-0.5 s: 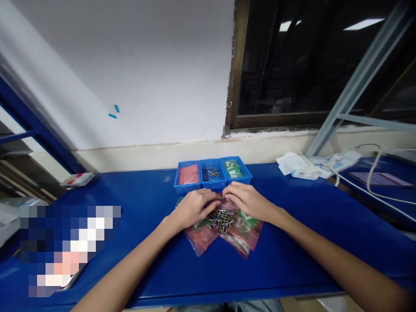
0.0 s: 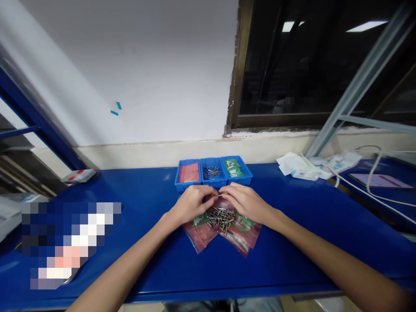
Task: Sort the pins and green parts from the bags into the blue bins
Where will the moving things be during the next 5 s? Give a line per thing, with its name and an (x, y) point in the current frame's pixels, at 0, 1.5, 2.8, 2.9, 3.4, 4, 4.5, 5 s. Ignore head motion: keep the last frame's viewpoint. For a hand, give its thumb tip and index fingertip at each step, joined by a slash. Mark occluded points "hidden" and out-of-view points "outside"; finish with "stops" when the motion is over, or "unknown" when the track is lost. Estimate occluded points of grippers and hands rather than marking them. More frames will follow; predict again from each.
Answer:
metal pin: (218, 194) (222, 194) (219, 170) hidden hidden hidden hidden hidden
left hand: (216, 199)/(220, 199) (220, 194)/(222, 188) (210, 187)/(213, 181) (209, 188)/(212, 185) (210, 196)/(213, 195) (210, 198)/(213, 195) (209, 193)/(217, 190) (210, 196)/(215, 194)
right hand: (226, 195)/(219, 195) (223, 197)/(224, 198) (223, 172)/(221, 173) (221, 171)/(219, 171) (228, 195)/(226, 196) (227, 197)/(226, 194) (235, 190)/(224, 189) (231, 197)/(228, 185)

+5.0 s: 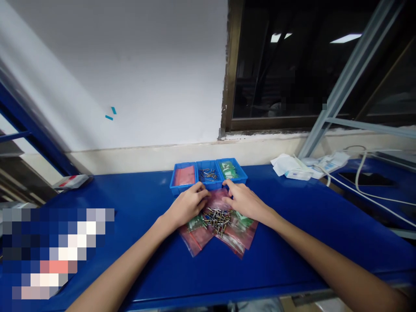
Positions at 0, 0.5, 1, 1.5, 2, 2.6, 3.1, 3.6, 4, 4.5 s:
pink plastic bag: (217, 198) (217, 199) (215, 190) (210, 186) (209, 185) (215, 188) (218, 187) (209, 181) (201, 174) (185, 175)
left hand: (206, 198)/(211, 196) (206, 199)/(216, 193) (205, 195)/(216, 185) (204, 191)/(211, 181) (206, 186)/(201, 166) (207, 196)/(215, 180) (218, 204)/(215, 178) (209, 184)/(216, 187) (201, 174)/(203, 179) (177, 176)/(179, 169)
right hand: (227, 198)/(224, 187) (225, 193)/(220, 191) (227, 185)/(226, 185) (223, 183)/(223, 180) (217, 188)/(215, 184) (219, 186)/(215, 185) (224, 179)/(221, 174) (222, 178)/(217, 181) (213, 179)/(215, 182) (197, 170)/(188, 174)

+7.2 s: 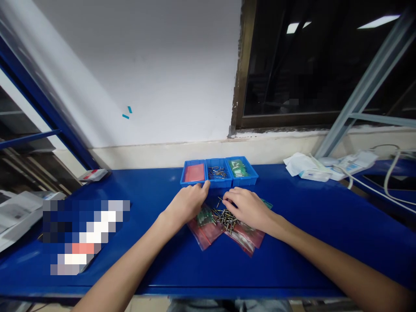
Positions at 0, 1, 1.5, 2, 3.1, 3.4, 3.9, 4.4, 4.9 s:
small green bag: hidden (223, 181) (221, 178) (220, 180) (240, 167) stops
right hand: (226, 199)/(226, 204) (226, 185)/(230, 191) (229, 184)/(228, 181) (230, 188)/(226, 179) (249, 171)/(245, 172) (246, 171)/(241, 172) (230, 197)/(229, 201) (230, 197)/(228, 200) (227, 196)/(225, 198)

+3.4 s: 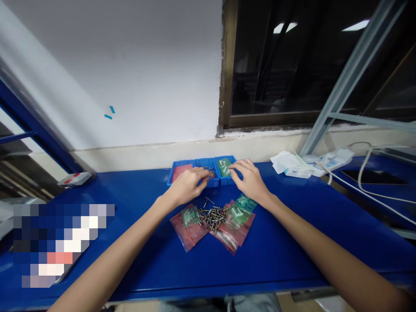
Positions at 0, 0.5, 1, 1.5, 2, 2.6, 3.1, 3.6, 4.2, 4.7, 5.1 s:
metal pin: hidden (208, 199) (209, 199) (208, 195) (208, 192) (208, 191) (209, 188) (208, 189) (208, 191) (208, 186) (209, 192)
left hand: (209, 180)/(215, 178) (208, 204)/(205, 194) (201, 203)/(207, 197) (203, 197)/(208, 196) (206, 196)/(210, 193) (205, 193)/(209, 190) (206, 194)/(210, 187) (208, 193)/(208, 191) (207, 192)/(207, 191) (205, 191)/(210, 188) (211, 192)/(209, 192)
right hand: (232, 171)/(227, 172) (215, 197)/(215, 201) (216, 197)/(214, 200) (213, 197)/(211, 198) (212, 193)/(211, 197) (212, 193)/(212, 199) (211, 190)/(211, 196) (210, 190)/(210, 194) (210, 192)/(210, 195) (210, 187)/(210, 190) (208, 194)/(206, 193)

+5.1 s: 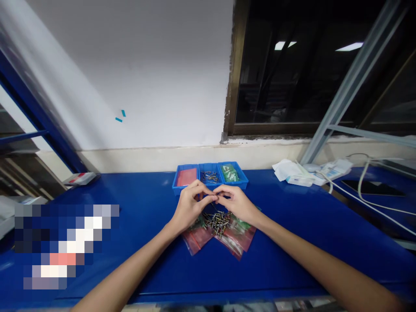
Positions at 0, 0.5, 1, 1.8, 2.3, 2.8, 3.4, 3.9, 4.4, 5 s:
metal pin: (215, 196) (211, 177) hidden hidden hidden hidden hidden hidden hidden hidden
metal pin: hidden hidden hidden hidden (216, 200) (215, 196) (214, 196) stops
left hand: (217, 195)/(215, 196) (203, 189)/(210, 185) (216, 210)/(217, 203) (219, 210)/(221, 207) (212, 204)/(218, 200) (214, 200)/(215, 201) (211, 197)/(217, 195) (213, 196)/(216, 194) (212, 195)/(214, 190) (213, 196)/(214, 194)
right hand: (214, 197)/(212, 196) (216, 179)/(212, 177) (229, 198)/(227, 197) (221, 206)/(222, 210) (222, 201)/(219, 203) (218, 196)/(217, 197) (215, 197)/(218, 204) (217, 193)/(214, 195) (217, 196)/(217, 203) (217, 195)/(213, 195)

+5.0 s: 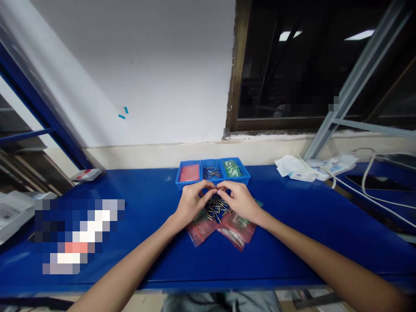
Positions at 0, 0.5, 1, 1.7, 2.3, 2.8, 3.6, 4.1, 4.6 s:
metal pin: (216, 188) (216, 172) hidden hidden hidden hidden hidden hidden hidden
left hand: (216, 191)/(216, 189) (205, 181)/(208, 175) (206, 190)/(211, 190) (208, 196)/(214, 195) (207, 193)/(213, 193) (211, 185)/(216, 186) (213, 191)/(214, 189) (212, 190)/(216, 184) (212, 190)/(215, 185)
right hand: (219, 190)/(215, 190) (220, 172)/(219, 174) (220, 193)/(219, 196) (217, 196)/(217, 201) (220, 191)/(221, 195) (212, 193)/(211, 197) (217, 188)/(215, 193) (216, 190)/(217, 198) (217, 188)/(215, 189)

